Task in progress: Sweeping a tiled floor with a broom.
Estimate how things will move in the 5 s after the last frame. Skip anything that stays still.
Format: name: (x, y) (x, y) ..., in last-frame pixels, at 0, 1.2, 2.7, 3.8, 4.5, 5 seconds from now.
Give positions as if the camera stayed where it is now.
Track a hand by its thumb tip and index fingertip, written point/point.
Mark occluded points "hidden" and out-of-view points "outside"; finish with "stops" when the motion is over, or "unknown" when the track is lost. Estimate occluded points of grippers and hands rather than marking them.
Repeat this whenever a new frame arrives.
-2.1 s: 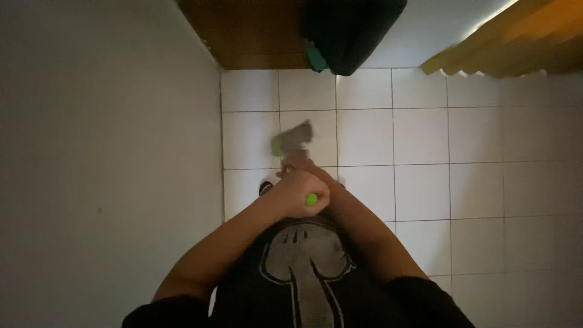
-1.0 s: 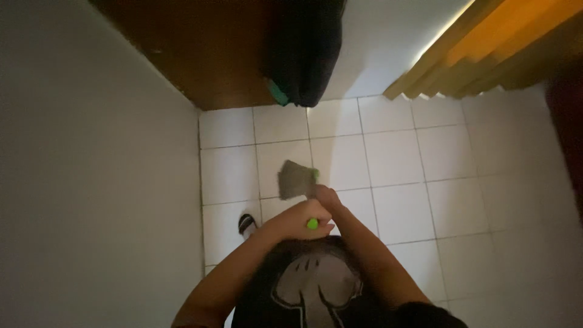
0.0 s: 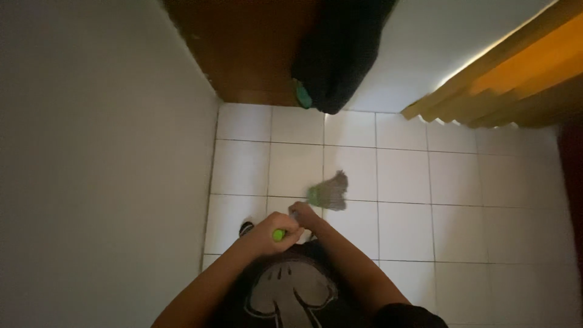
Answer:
mop-like broom with blue and green handle: (309, 202) (295, 208) (238, 215) (303, 226) (330, 222) (272, 210)
left hand: (303, 234)/(288, 239) (328, 261)/(309, 253) (282, 257)/(259, 260) (290, 262)/(269, 248) (295, 242)/(280, 246) (295, 245)/(277, 249)
right hand: (289, 217)/(293, 213) (293, 223)/(294, 215) (237, 236)/(240, 230) (299, 235)/(303, 231) (305, 230)/(308, 229) (255, 233)/(258, 224)

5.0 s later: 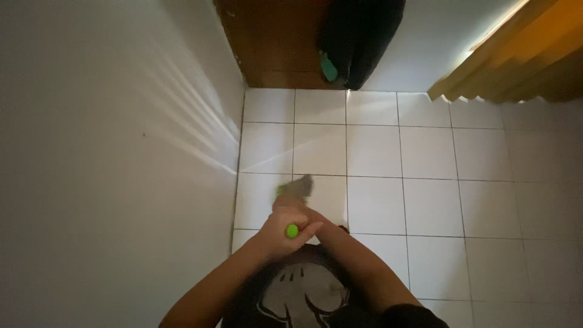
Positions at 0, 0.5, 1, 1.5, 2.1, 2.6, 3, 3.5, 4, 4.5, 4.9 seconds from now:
mop-like broom with blue and green handle: (291, 196) (268, 205) (326, 206) (373, 210) (299, 206) (254, 213) (298, 205) (363, 212) (350, 207) (272, 207) (252, 208)
left hand: (319, 228)/(301, 233) (339, 250)/(324, 248) (348, 252)/(326, 241) (344, 231)/(328, 232) (319, 239)/(296, 240) (321, 257)/(312, 247) (340, 246)/(325, 241) (350, 230)/(333, 230) (328, 221)/(311, 228) (325, 241)/(311, 239) (320, 252)/(307, 244)
right hand: (274, 220)/(276, 211) (267, 220)/(272, 211) (323, 215)/(322, 213) (346, 210)/(355, 214) (283, 228)/(287, 220) (256, 228)/(264, 224) (296, 220)/(304, 220) (346, 213)/(349, 213) (323, 215)/(326, 215) (270, 223)/(268, 216) (263, 225)/(257, 214)

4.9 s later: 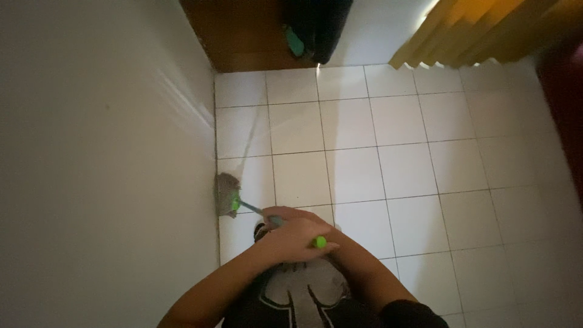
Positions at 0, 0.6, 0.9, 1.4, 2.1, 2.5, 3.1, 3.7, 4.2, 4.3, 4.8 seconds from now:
mop-like broom with blue and green handle: (258, 211) (335, 199) (365, 192) (340, 194) (277, 208) (317, 188) (363, 176) (338, 174) (286, 201) (280, 204) (292, 200)
left hand: (336, 249)/(320, 242) (355, 232)/(336, 226) (359, 226)/(342, 221) (345, 218)/(324, 221) (358, 209)/(336, 204) (333, 206)/(327, 172) (378, 198)/(375, 179) (325, 199)/(328, 193) (300, 201)/(295, 199) (298, 201)/(291, 201) (326, 200)/(324, 201)
right hand: (270, 226)/(262, 217) (329, 213)/(329, 206) (350, 200)/(354, 200) (321, 209)/(319, 203) (298, 206)/(286, 203) (352, 179)/(346, 183) (378, 165)/(381, 171) (301, 182)/(303, 180) (290, 199)/(296, 204) (289, 197)/(295, 205) (324, 195)/(334, 204)

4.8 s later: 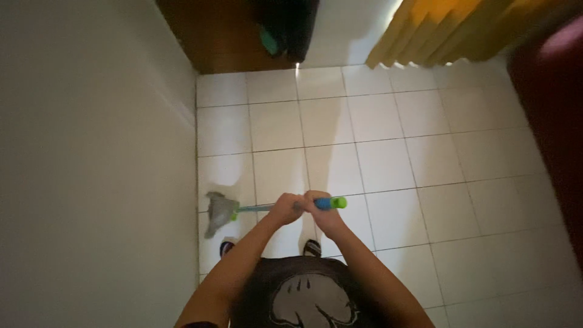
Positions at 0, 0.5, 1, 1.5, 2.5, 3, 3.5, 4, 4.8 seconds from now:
mop-like broom with blue and green handle: (271, 207) (324, 195) (325, 210) (267, 222) (311, 203) (321, 205) (280, 211) (245, 221) (308, 191)
left hand: (307, 204)/(305, 205) (339, 205)/(334, 205) (322, 221)/(316, 219) (283, 226)/(278, 222) (330, 221)/(332, 215) (324, 222)/(314, 221) (288, 229)/(291, 221) (281, 219)/(270, 223) (322, 213)/(318, 206)
right hand: (299, 200)/(310, 209) (301, 202)/(313, 207) (281, 231)/(294, 226) (276, 231)/(283, 233) (297, 210)/(303, 214) (282, 237)/(279, 229) (263, 235)/(271, 232) (267, 216)/(276, 222) (273, 214)/(282, 215)

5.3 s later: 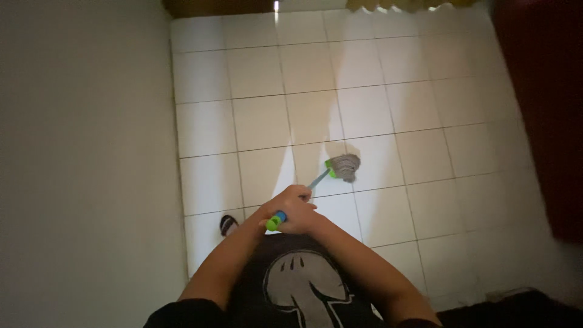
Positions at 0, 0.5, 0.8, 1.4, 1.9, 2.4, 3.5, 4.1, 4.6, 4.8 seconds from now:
mop-like broom with blue and green handle: (312, 186) (271, 198) (248, 206) (288, 195) (318, 202) (271, 206) (287, 199) (315, 206) (262, 208) (243, 210)
left hand: (311, 208)/(299, 203) (280, 209)/(282, 203) (275, 206)/(268, 205) (307, 206)/(305, 203) (308, 211)/(306, 213) (271, 222)/(271, 210) (303, 212)/(307, 204) (303, 216)/(302, 214) (276, 214)/(277, 200) (276, 205)/(267, 200)
right hand: (264, 225)/(275, 220) (268, 226)/(273, 221) (272, 208)/(274, 215) (267, 208)/(272, 210) (260, 225)/(259, 218) (239, 235)/(245, 232) (249, 217)/(255, 216) (266, 236)/(261, 226) (257, 218)/(265, 220) (267, 212)/(281, 219)

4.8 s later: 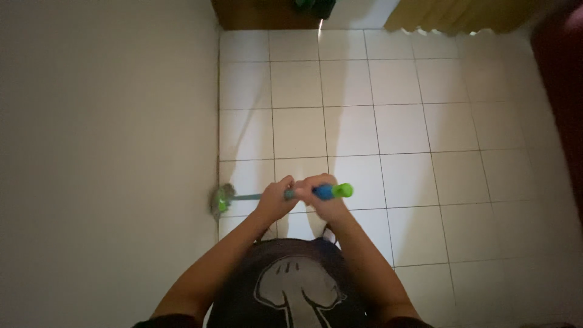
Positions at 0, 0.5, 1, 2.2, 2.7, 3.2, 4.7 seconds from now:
mop-like broom with blue and green handle: (271, 195) (269, 194) (318, 190) (253, 207) (252, 195) (302, 190) (231, 198)
left hand: (300, 196)/(292, 191) (302, 206)/(303, 200) (323, 201)/(331, 198) (274, 212)/(266, 216) (288, 205)/(279, 206) (310, 206)/(311, 203) (262, 209)/(254, 206)
right hand: (294, 194)/(307, 203) (280, 198)/(288, 202) (280, 204)/(281, 199) (259, 218)/(267, 224) (267, 200)/(274, 207) (273, 209)/(272, 204) (236, 213)/(250, 219)

